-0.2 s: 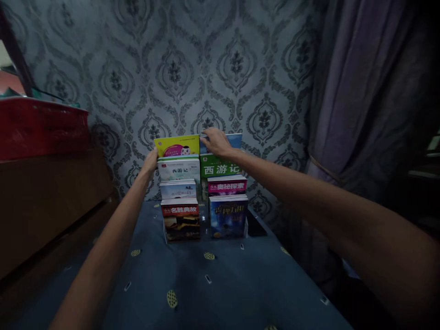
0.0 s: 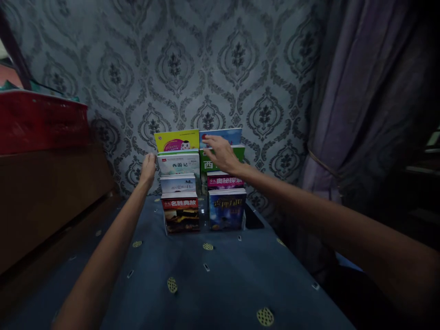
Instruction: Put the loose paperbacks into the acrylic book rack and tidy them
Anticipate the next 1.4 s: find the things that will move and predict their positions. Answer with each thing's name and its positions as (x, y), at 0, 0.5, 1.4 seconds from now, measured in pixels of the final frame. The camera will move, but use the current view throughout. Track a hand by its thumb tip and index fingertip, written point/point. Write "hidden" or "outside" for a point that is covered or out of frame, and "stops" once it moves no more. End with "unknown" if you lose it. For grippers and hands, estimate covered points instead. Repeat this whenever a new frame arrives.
right hand: (204, 149)/(199, 143) (231, 237)/(219, 227) (244, 276)/(236, 266)

